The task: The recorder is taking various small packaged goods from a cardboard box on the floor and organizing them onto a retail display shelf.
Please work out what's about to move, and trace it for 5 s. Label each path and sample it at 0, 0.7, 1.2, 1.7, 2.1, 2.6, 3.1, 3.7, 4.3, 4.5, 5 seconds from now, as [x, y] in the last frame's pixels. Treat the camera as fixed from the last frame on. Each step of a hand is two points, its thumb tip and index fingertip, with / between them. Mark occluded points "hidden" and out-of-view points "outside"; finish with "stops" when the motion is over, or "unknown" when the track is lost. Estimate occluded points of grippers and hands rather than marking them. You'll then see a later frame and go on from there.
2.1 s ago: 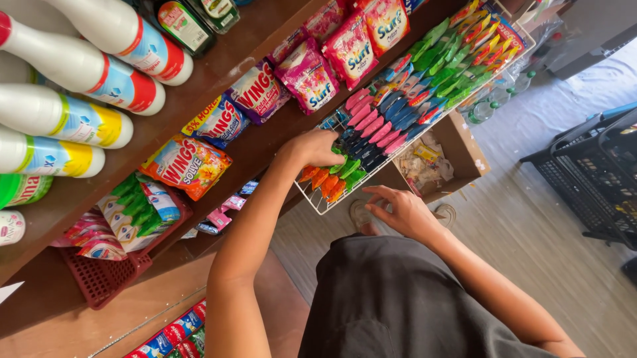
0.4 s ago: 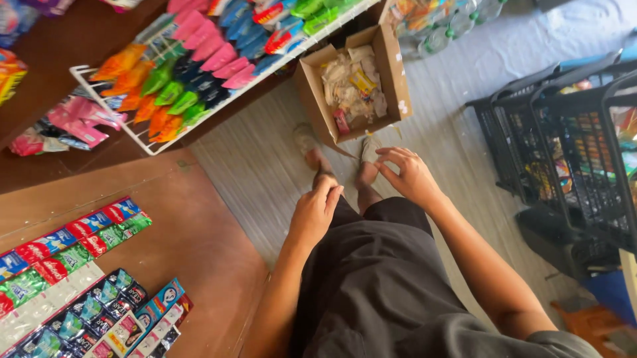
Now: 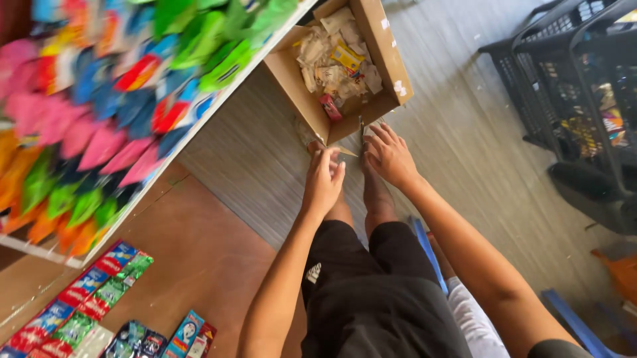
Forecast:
bunch of yellow sachets: [347, 58] [347, 58] [347, 58] [347, 58] [347, 58] [347, 58] [340, 68] [355, 72] [359, 79] [354, 82] [358, 174]
left hand: [344, 164]/[339, 151] [328, 107]/[307, 93] [317, 88]/[316, 74] [332, 92]/[318, 81] [339, 98]/[330, 87] [333, 77]/[313, 68] [345, 73]/[340, 72] [361, 82]/[355, 75] [364, 89]/[359, 87] [357, 93]/[353, 91] [359, 185]/[358, 159]
right hand: [368, 157]/[366, 139] [363, 137]/[360, 113] [361, 138]/[361, 113] [359, 139]/[360, 115] [359, 142]/[360, 118] [359, 142]/[361, 118] [359, 139]/[361, 116] [357, 142]/[360, 119] [358, 145]/[362, 122] [356, 151]/[361, 126] [388, 171]/[373, 153]

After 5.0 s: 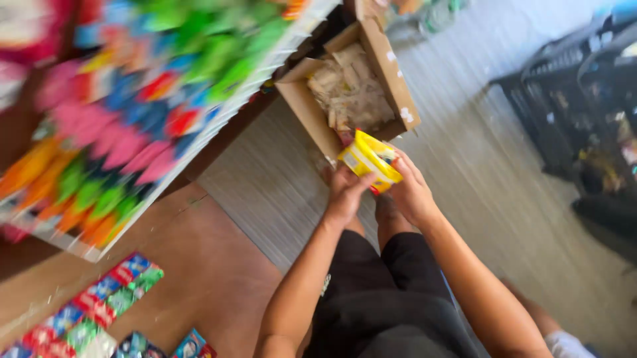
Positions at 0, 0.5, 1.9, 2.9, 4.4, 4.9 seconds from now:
bunch of yellow sachets: [370, 161] [246, 280] [63, 163] [110, 145] [154, 145] [154, 145]
left hand: [371, 174]/[370, 152] [239, 332]/[221, 284] outside [14, 170]/[15, 166] [318, 291]/[299, 290] [414, 165]/[410, 153]
right hand: [397, 163]/[384, 148] [260, 265]/[250, 236] [63, 176]/[55, 162] [68, 168]/[54, 154] [396, 239]/[397, 229] [435, 155]/[431, 142]

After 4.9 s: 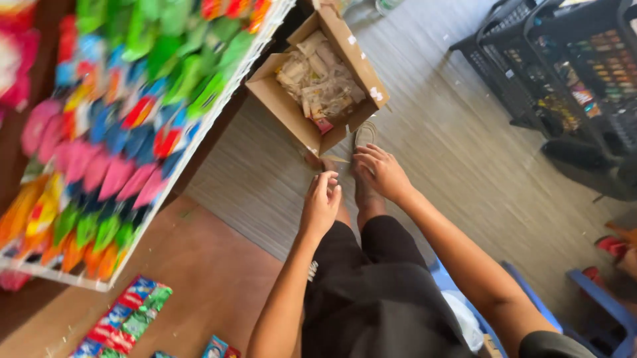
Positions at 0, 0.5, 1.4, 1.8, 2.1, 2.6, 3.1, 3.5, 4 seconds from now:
white sachet with orange trim: hidden hidden hidden [302, 89] [320, 102] [333, 232] outside outside outside
left hand: [340, 187]/[335, 175] [327, 132]/[322, 127] [305, 81]/[293, 75] [309, 90]/[300, 86] [318, 108]/[314, 96] [319, 256]/[307, 235] outside outside outside
right hand: [361, 170]/[355, 158] [346, 145]/[342, 126] [342, 142]/[340, 124] [343, 145]/[342, 125] [341, 152]/[343, 133] [344, 220]/[332, 212] [259, 356]/[258, 354] outside outside

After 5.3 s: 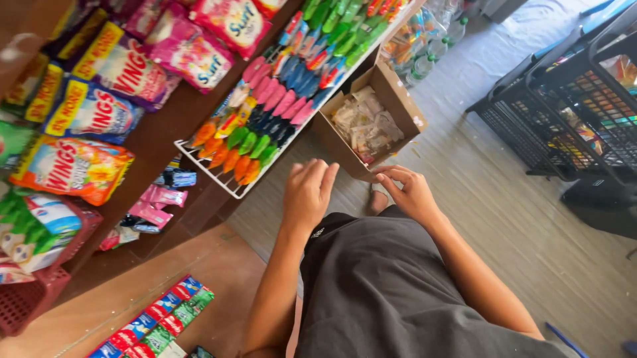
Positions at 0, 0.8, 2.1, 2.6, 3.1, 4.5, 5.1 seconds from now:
white sachet with orange trim: hidden hidden hidden [389, 128] [397, 132] [419, 135] [443, 176]
white sachet with orange trim: hidden hidden hidden hidden hidden [379, 117] [424, 156]
left hand: [335, 164]/[323, 174] [399, 152]/[395, 145] [364, 113]/[362, 115] [389, 132]/[388, 132] [397, 132]/[398, 133] [377, 122]/[372, 123] [420, 154]/[408, 146]
right hand: [380, 176]/[376, 172] [401, 158]/[400, 145] [395, 153]/[396, 137] [400, 135]/[401, 122] [395, 137]/[398, 128] [416, 135]/[417, 131] [430, 173]/[424, 167]

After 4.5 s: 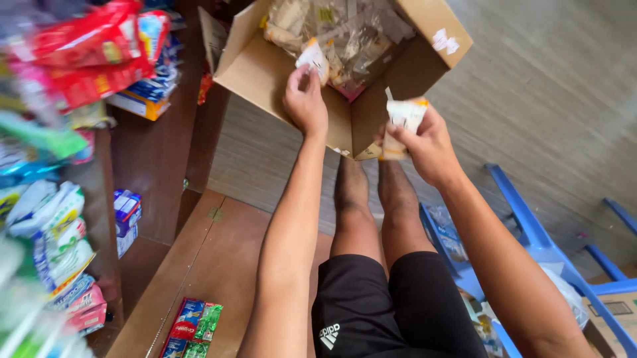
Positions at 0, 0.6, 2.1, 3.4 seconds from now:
white sachet with orange trim: [402, 125] outside outside hidden
white sachet with orange trim: [313, 62] outside outside outside
left hand: [316, 70]/[308, 68] outside outside outside
right hand: [393, 127]/[398, 110] outside outside outside

